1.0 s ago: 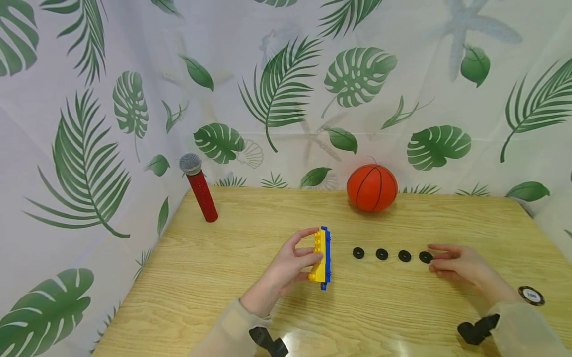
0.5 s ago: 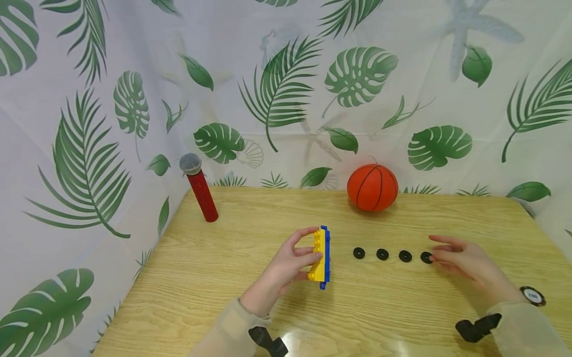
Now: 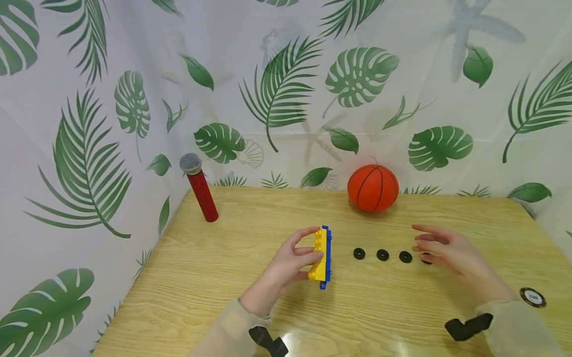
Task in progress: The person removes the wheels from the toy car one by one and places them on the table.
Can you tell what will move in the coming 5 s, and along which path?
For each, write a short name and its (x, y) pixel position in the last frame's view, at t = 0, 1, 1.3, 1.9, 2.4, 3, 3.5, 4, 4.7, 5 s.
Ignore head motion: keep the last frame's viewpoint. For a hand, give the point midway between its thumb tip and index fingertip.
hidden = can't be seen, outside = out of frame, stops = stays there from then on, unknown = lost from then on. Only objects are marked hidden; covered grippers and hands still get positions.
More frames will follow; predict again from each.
yellow and blue toy car body: (323, 256) (325, 257) (326, 257) (327, 256) (329, 256) (331, 258) (336, 253) (337, 256) (335, 269) (335, 273)
left hand: (328, 235) (330, 240) (331, 239) (333, 240) (335, 242) (336, 243) (332, 243) (329, 244) (325, 255) (326, 258)
right hand: (411, 228) (379, 224) (371, 227) (357, 234) (354, 239) (357, 240) (363, 238) (363, 242) (359, 258) (359, 262)

